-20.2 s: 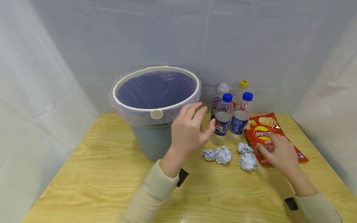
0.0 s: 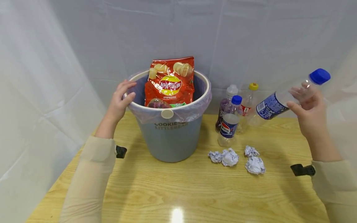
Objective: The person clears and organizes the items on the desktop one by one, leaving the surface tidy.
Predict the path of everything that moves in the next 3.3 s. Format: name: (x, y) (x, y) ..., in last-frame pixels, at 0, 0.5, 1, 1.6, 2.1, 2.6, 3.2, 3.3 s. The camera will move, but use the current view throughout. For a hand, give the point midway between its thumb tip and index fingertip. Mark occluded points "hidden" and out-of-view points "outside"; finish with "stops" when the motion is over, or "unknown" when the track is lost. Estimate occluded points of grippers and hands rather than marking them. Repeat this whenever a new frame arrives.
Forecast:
clear Pepsi bottle with blue cap: (281, 100) (296, 89) (294, 76) (280, 63) (264, 61) (242, 61) (206, 71) (205, 70)
right hand: (285, 94) (306, 82) (302, 71) (288, 58) (272, 57) (250, 56) (215, 62) (213, 61)

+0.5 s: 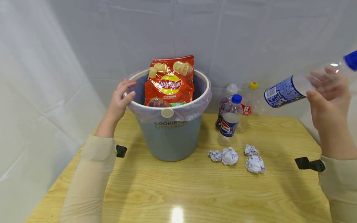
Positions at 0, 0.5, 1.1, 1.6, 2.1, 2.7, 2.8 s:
clear Pepsi bottle with blue cap: (296, 87) (293, 75) (280, 62) (264, 60) (242, 60) (206, 70) (205, 69)
right hand: (305, 81) (302, 70) (288, 57) (272, 56) (250, 55) (215, 61) (213, 60)

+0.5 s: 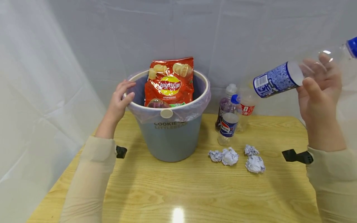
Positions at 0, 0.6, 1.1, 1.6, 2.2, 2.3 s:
clear Pepsi bottle with blue cap: (291, 74) (278, 61) (261, 60) (239, 60) (205, 70) (204, 70)
right hand: (300, 69) (286, 57) (270, 56) (248, 55) (213, 61) (211, 60)

